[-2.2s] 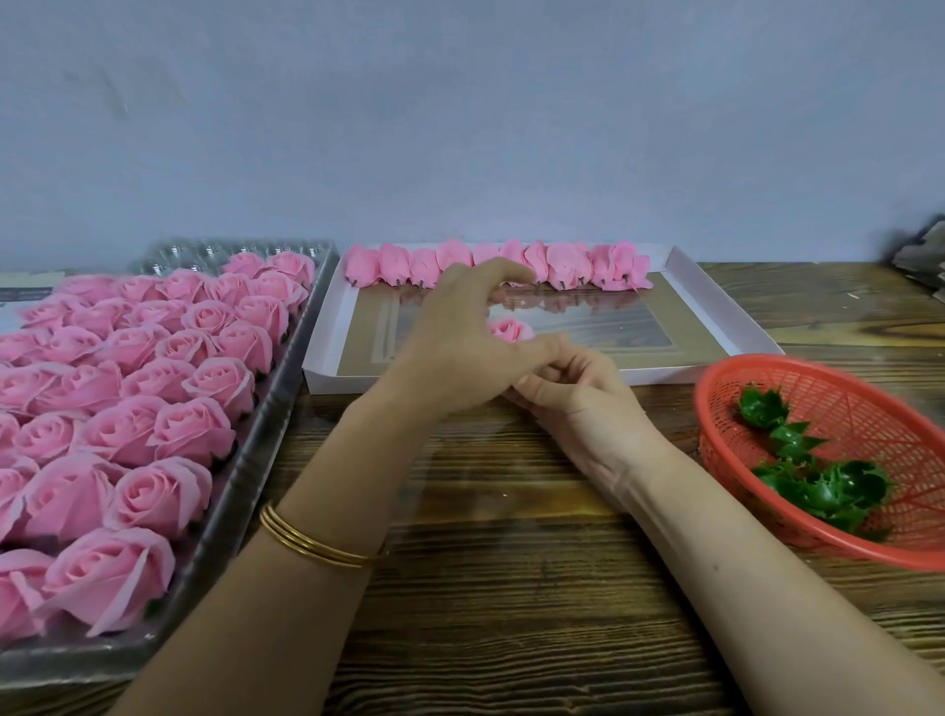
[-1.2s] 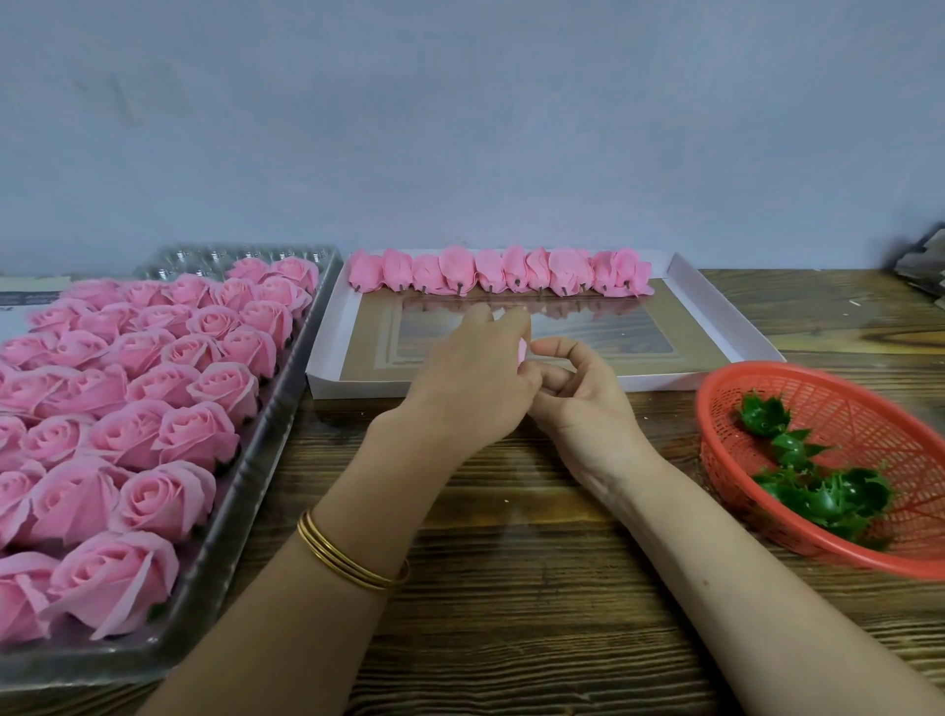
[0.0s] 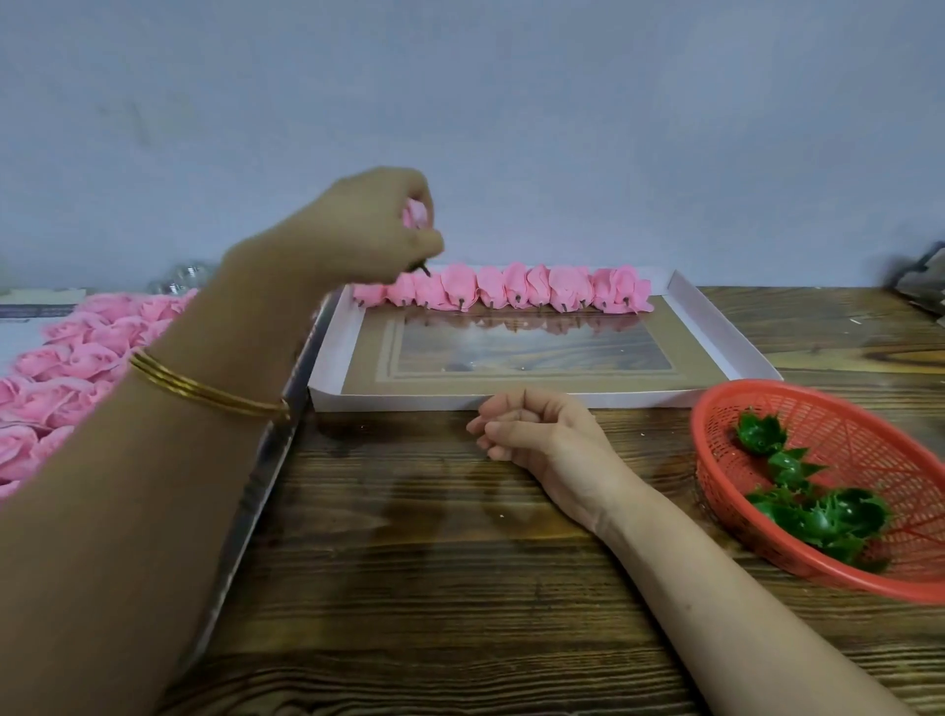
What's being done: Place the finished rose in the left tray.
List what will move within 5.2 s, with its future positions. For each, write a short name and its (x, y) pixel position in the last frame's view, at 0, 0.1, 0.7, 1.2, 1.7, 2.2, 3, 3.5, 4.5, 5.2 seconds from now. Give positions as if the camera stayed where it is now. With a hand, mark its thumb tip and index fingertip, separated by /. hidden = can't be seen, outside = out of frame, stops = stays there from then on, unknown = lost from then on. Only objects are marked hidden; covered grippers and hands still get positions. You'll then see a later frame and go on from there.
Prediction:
pink rose: (413, 219) (370, 198) hidden hidden (233, 280) hidden hidden hidden hidden hidden
left hand: (432, 232)/(430, 230) (387, 218)/(386, 219) (227, 238)/(218, 260) (231, 289)/(216, 288) (224, 279)/(233, 288) (232, 282)/(235, 281) (228, 286)/(235, 285) (222, 285)/(231, 289) (227, 292)/(220, 295) (311, 192)/(313, 189)

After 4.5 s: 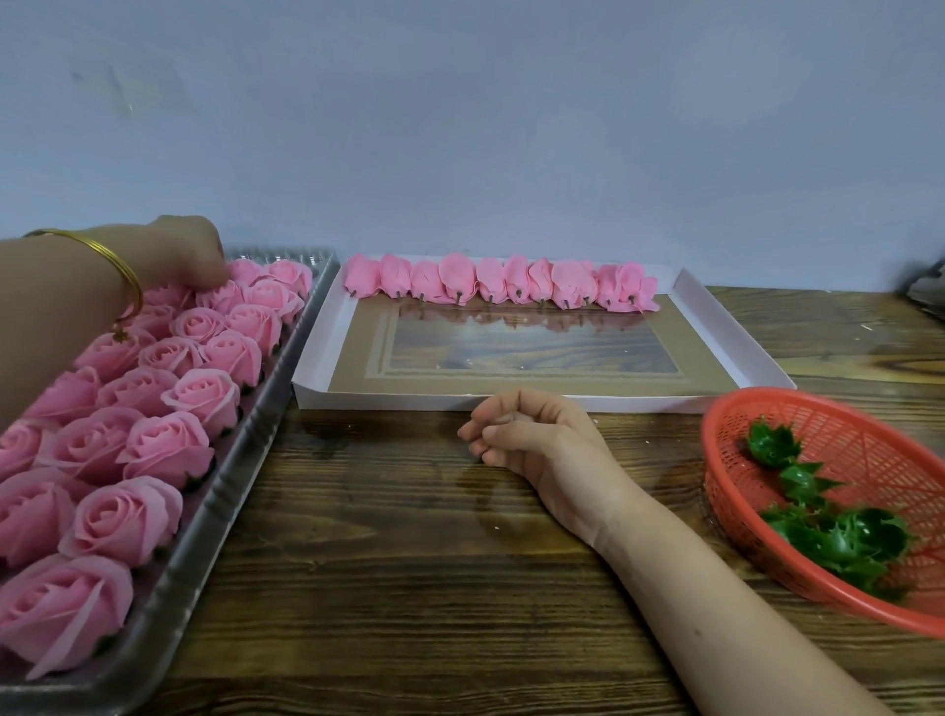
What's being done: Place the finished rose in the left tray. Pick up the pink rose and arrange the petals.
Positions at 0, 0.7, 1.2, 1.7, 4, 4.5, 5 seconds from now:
left hand: (209, 277)/(202, 280) (299, 170)/(302, 167) (479, 252)/(494, 232) (470, 354)/(480, 341) (483, 359)/(489, 355) stops
right hand: (480, 441)/(472, 422) (482, 436)/(477, 420) (488, 432)/(480, 417) (513, 401)/(512, 386) unknown

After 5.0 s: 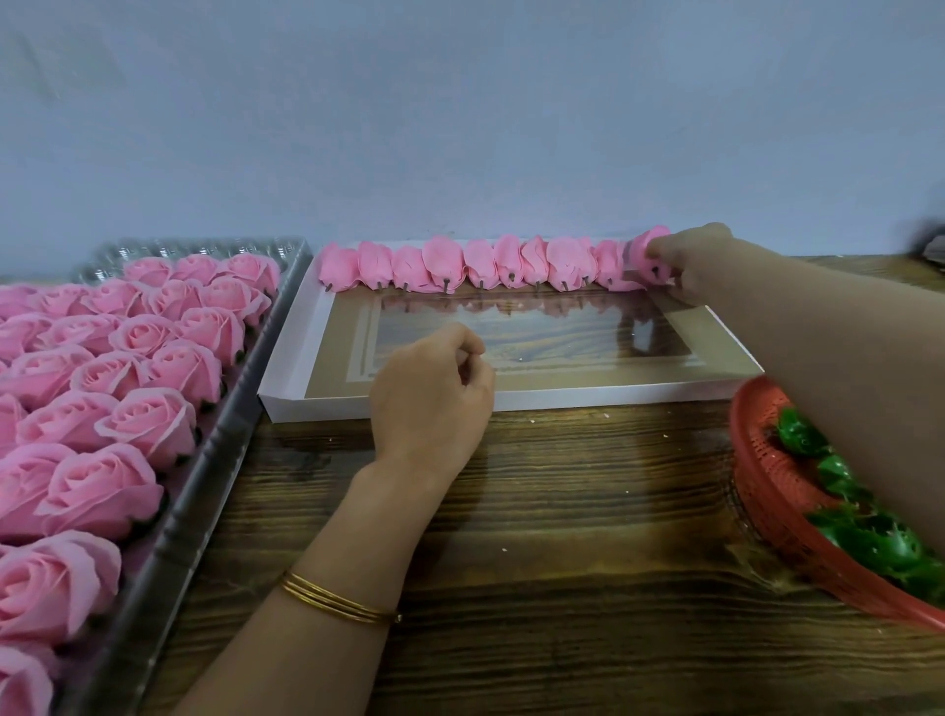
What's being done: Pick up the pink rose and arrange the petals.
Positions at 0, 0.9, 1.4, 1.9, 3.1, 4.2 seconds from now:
pink rose: (648, 255) (618, 188) (502, 271) (544, 334) (495, 337) (503, 356)
left hand: (479, 351)/(486, 346) (475, 351)/(484, 346) (475, 342)/(483, 330) (478, 352)/(501, 347) (549, 362)/(543, 353) (554, 381)/(559, 345)
right hand: (645, 256)/(659, 241) (626, 191)/(643, 190) (510, 289)/(538, 300) (545, 357)/(546, 350) (492, 374)/(522, 329) (504, 352)/(488, 332)

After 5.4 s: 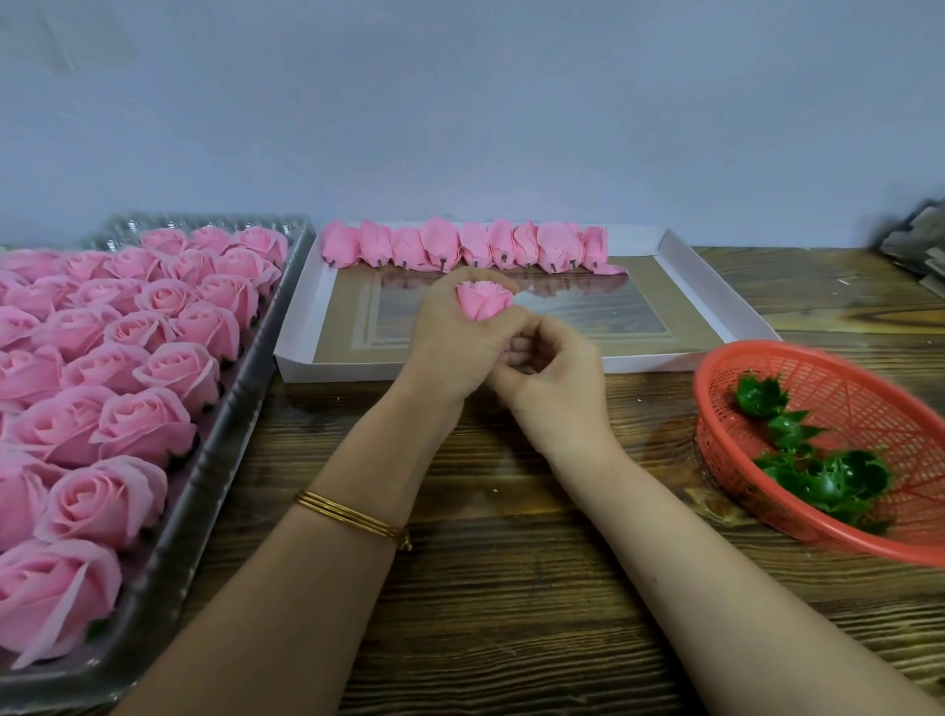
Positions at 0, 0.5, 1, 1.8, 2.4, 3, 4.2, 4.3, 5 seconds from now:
pink rose: (483, 303) (482, 303) (475, 300) (484, 300) (477, 291) (510, 332) (477, 303) stops
left hand: (520, 322)/(514, 295) (545, 322)/(520, 291) (528, 295)/(512, 285) (543, 309)/(526, 290) (533, 302)/(520, 290) (550, 361)/(532, 348) (530, 292)/(506, 291) (533, 291)/(507, 292) (538, 311)/(529, 300)
right hand: (477, 366)/(491, 341) (478, 359)/(477, 340) (469, 358)/(484, 337) (472, 358)/(473, 342) (515, 324)/(495, 330) (506, 311)/(498, 322) (470, 364)/(472, 338) (469, 362)/(468, 338) (474, 346)/(471, 343)

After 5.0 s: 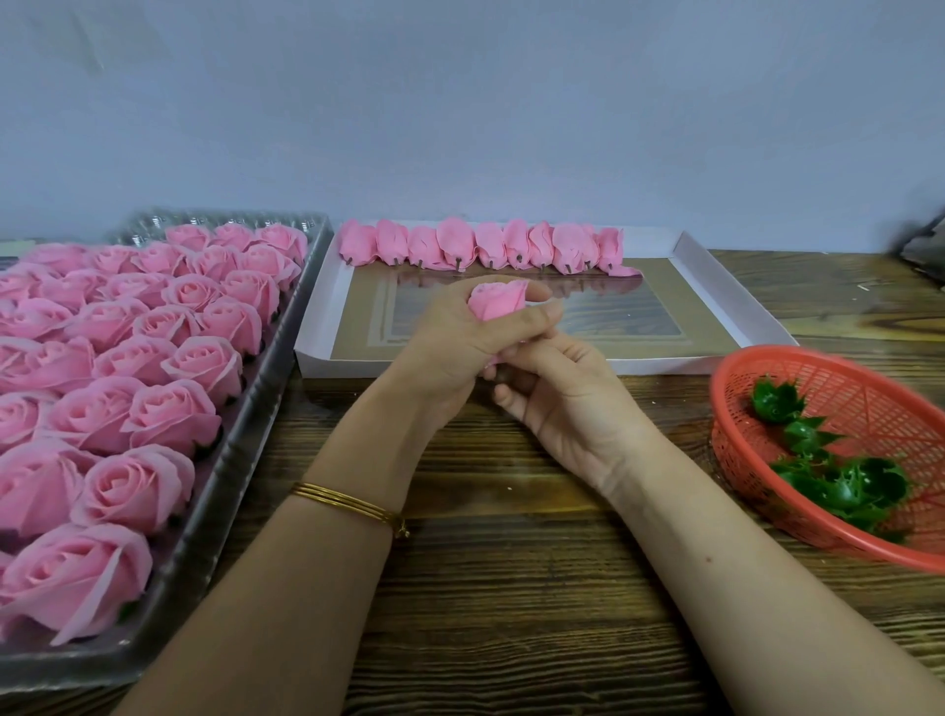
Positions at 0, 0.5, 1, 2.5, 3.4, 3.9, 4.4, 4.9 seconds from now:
pink rose: (496, 303) (490, 302) (495, 302) (501, 306) (518, 325) (511, 320) (489, 296) (493, 303)
left hand: (556, 312)/(547, 300) (543, 300)/(535, 295) (554, 305)/(527, 324) (567, 318)/(555, 336) (555, 346)/(538, 348) (545, 332)/(544, 337) (547, 282)/(536, 298) (555, 303)/(540, 299)
right hand: (492, 345)/(489, 342) (478, 366)/(495, 338) (486, 353)/(481, 349) (494, 361)/(495, 359) (510, 309)/(492, 313) (518, 302)/(490, 310) (479, 367)/(491, 327) (484, 354)/(477, 336)

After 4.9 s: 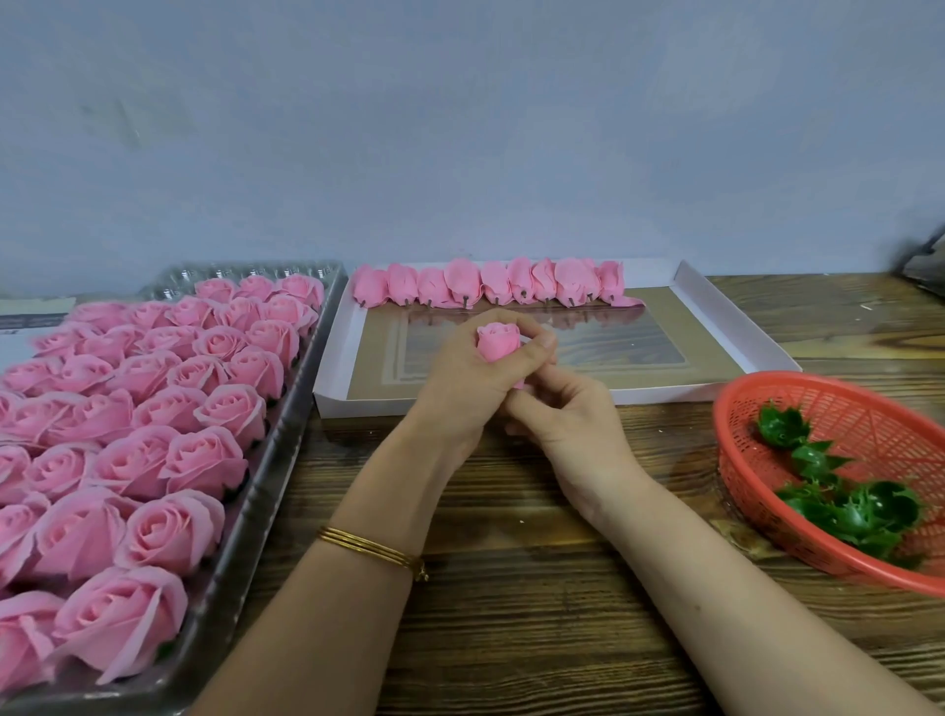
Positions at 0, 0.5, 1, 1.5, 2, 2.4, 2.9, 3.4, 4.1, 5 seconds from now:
pink rose: (498, 343) (496, 345) (501, 347) (518, 366) (521, 372) (512, 360) (498, 347) (494, 340) (507, 341) (498, 337)
left hand: (556, 340)/(542, 337) (547, 345)/(537, 336) (557, 352)/(549, 349) (560, 385)/(544, 377) (551, 391)/(541, 388) (547, 370)/(545, 375) (554, 342)/(540, 357) (548, 337)/(543, 355) (566, 342)/(561, 365) (552, 333)/(558, 364)
right hand: (491, 391)/(484, 374) (484, 406)/(501, 390) (492, 401)/(482, 381) (516, 347)/(498, 355) (512, 364)/(499, 360) (522, 347)/(494, 354) (479, 405)/(486, 360) (490, 385)/(496, 385) (502, 385)/(505, 379) (504, 378)/(502, 373)

